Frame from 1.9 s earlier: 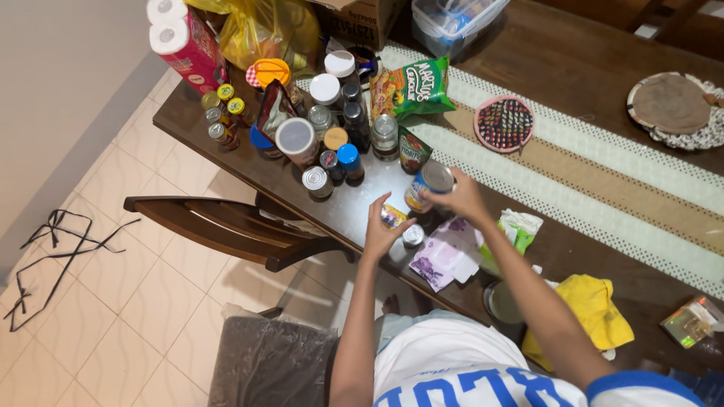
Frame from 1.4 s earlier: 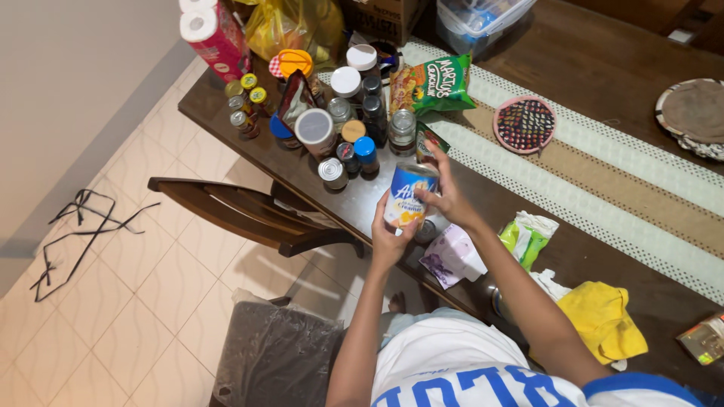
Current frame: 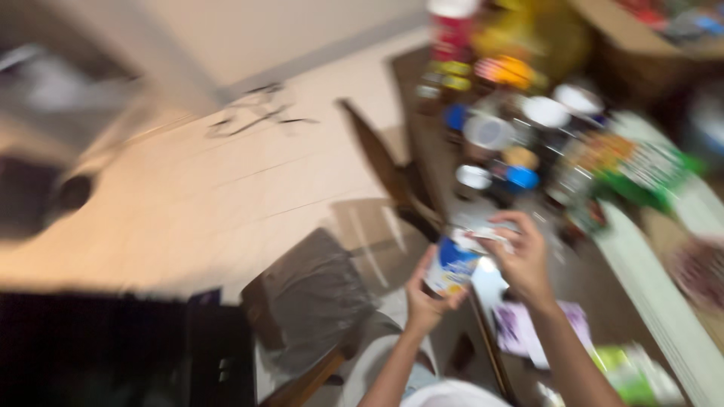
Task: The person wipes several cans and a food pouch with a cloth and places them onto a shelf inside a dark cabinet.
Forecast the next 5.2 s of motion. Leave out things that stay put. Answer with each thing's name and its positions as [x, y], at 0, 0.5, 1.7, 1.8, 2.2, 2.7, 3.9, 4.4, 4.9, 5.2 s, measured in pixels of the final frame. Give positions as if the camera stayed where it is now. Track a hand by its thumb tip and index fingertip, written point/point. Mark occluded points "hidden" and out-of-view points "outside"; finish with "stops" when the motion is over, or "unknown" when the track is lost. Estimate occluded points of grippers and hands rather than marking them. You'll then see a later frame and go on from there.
blue Angel creamer can: [452, 266] [305, 285] [13, 387] [17, 370] [29, 353] [12, 354] outside outside outside outside
small white wiping cloth: [484, 239] [329, 230] hidden hidden hidden hidden hidden hidden hidden hidden
left hand: [465, 293]/[435, 249] [325, 317]/[285, 286] outside outside outside outside outside outside outside outside
right hand: [485, 240]/[493, 222] [332, 233]/[339, 224] outside/[19, 371] [6, 401]/[22, 356] [13, 381]/[37, 337] [0, 383]/[16, 340] outside outside outside outside

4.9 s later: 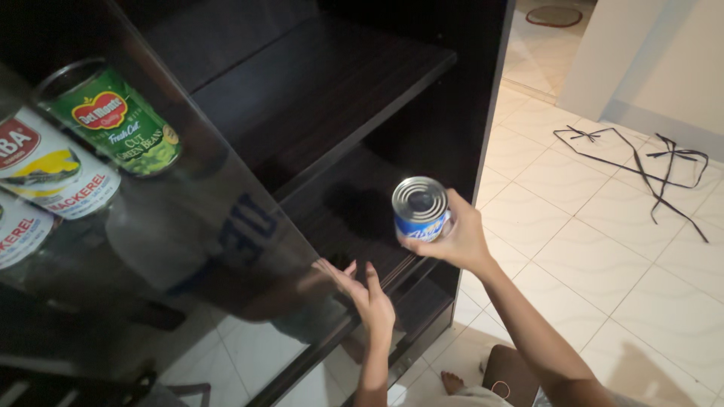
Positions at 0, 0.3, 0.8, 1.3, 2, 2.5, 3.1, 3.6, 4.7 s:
blue Angel creamer can: [421, 213] [417, 242] [442, 268] [463, 282] [458, 276] [454, 272] [434, 266] [420, 236] [274, 19]
small white wiping cloth: hidden hidden [511, 262] [455, 299] [462, 289] [459, 302] [472, 314] [486, 253] hidden
sliding glass cabinet door: [147, 232] [169, 359] stops
left hand: [370, 263]/[319, 259] [435, 300]/[364, 237] [465, 278]/[423, 243] [475, 281]/[443, 256] [481, 292]/[439, 252] [464, 278]/[442, 254] [411, 250]/[429, 244] [455, 239]/[417, 196] [275, 87]/[238, 69]
right hand: [407, 243]/[423, 199] [405, 269]/[425, 221] [511, 269]/[533, 255] [484, 318]/[469, 307] [495, 307]/[483, 293] [482, 307]/[475, 298] [504, 326]/[490, 319] [478, 262]/[478, 222] [279, 66]/[300, 15]

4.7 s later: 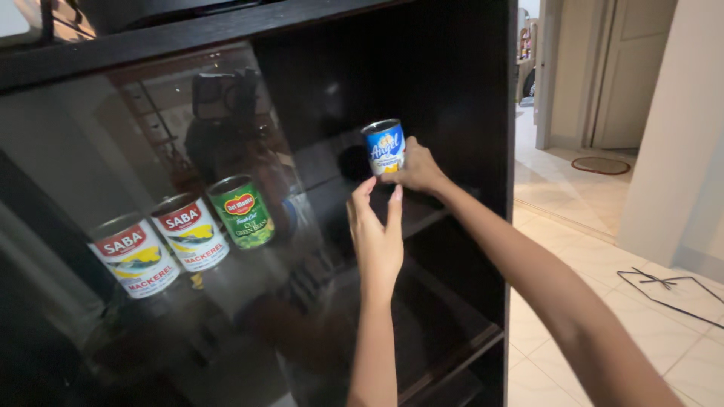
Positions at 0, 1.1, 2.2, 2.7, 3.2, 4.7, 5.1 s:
small white wiping cloth: hidden hidden [439, 191] outside hidden hidden hidden
left hand: [398, 190]/[373, 177] [378, 181]/[359, 157] [408, 291]/[400, 260] outside unknown
right hand: [382, 179]/[402, 148] [378, 183]/[399, 147] [415, 203]/[437, 161] outside unknown

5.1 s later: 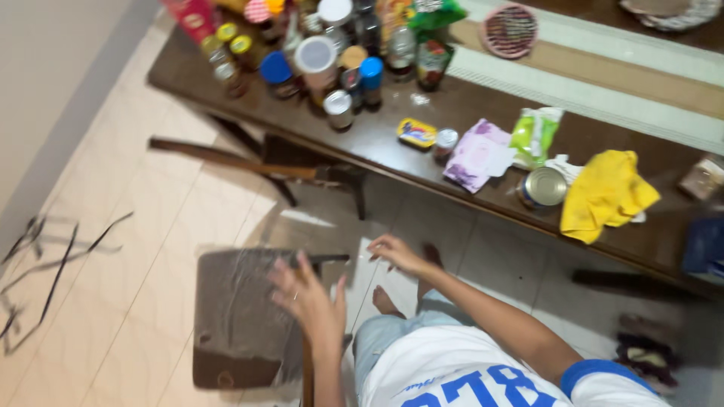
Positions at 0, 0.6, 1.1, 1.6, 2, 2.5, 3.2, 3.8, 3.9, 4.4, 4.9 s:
green pineapple tidbits pouch: [433, 64] [433, 64] [433, 64] [433, 64] [433, 64] [433, 64] [433, 64] [446, 80] [449, 78] [405, 119] [394, 111]
small white wiping cloth: hidden hidden hidden hidden [437, 147] hidden hidden hidden [464, 101] [430, 125] [399, 127]
small red-labelled can: [445, 145] [445, 145] [461, 131] [441, 121] [428, 141] [443, 139] stops
left hand: [345, 277]/[298, 254] [423, 173]/[419, 137] [426, 154]/[416, 133] [427, 132]/[432, 126] [430, 170]/[419, 147] [425, 161]/[412, 141] [408, 141]/[407, 141] [410, 148]/[403, 148] [401, 139]/[400, 138] [416, 141]/[404, 135] [410, 144]/[388, 130]
right hand: [376, 252]/[373, 249] [445, 168]/[467, 137] [457, 141]/[459, 137] [440, 125]/[439, 126] [425, 156]/[424, 137] [432, 152]/[446, 137] [445, 145]/[463, 119] [453, 83]/[461, 98] [461, 81]/[466, 97] [433, 97]/[429, 102] [413, 133]/[398, 121]

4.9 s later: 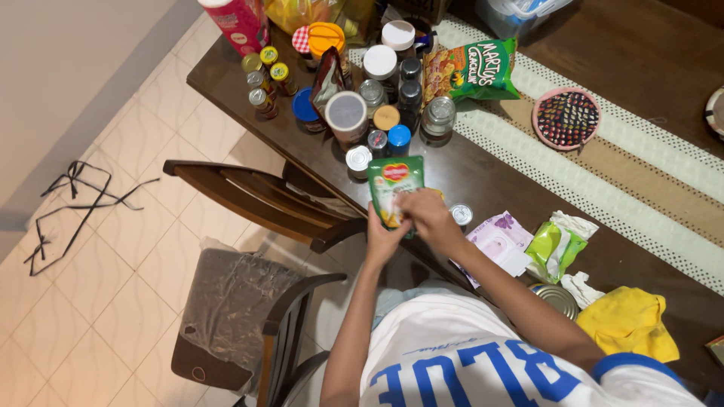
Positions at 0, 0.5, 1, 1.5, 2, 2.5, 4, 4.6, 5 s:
green pineapple tidbits pouch: [396, 189] [381, 208] [329, 290] outside outside outside hidden hidden hidden
small white wiping cloth: [398, 207] [372, 212] [333, 324] outside outside outside outside outside outside
left hand: [411, 219]/[391, 198] [398, 234]/[377, 215] [356, 294]/[325, 285] outside outside outside outside outside outside
right hand: [413, 215]/[398, 203] [394, 227]/[378, 212] [349, 265]/[337, 265] outside outside outside outside outside unknown

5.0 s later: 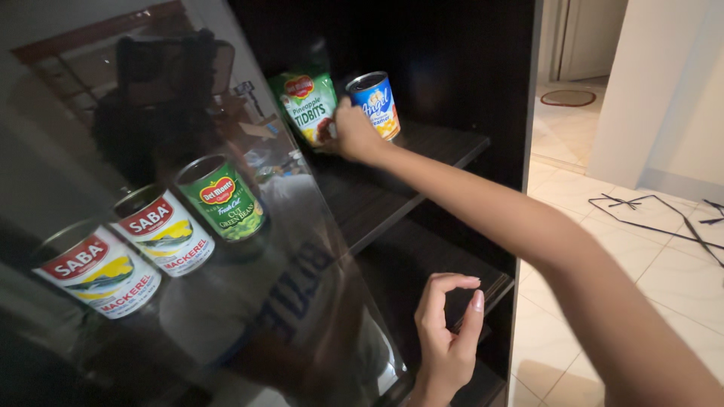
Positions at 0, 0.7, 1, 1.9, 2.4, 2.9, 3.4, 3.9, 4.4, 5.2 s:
blue Angel creamer can: [374, 107] [387, 126] [383, 125] [380, 123] [385, 123] [387, 125] [364, 135] [360, 138] [362, 143] hidden
green pineapple tidbits pouch: [308, 109] [306, 126] [306, 126] [337, 104] [357, 93] [368, 91] [368, 91] [368, 91] [368, 91] hidden
small white wiping cloth: [356, 119] [385, 99] [399, 89] hidden hidden [408, 130] [386, 141] [405, 136] hidden hidden
left hand: [478, 294]/[473, 283] [435, 187]/[404, 165] [420, 142]/[355, 123] [418, 148]/[372, 115] [409, 153]/[350, 126] [394, 172]/[354, 147] [389, 183]/[362, 168] [393, 185]/[369, 171] [429, 202]/[408, 187] outside
right hand: [320, 146]/[340, 118] [374, 139]/[402, 102] [363, 99]/[394, 71] [347, 90]/[347, 72] [360, 82]/[360, 62] [385, 153]/[412, 125] [359, 164]/[382, 137] [394, 167]/[403, 132] [368, 181]/[386, 159] outside

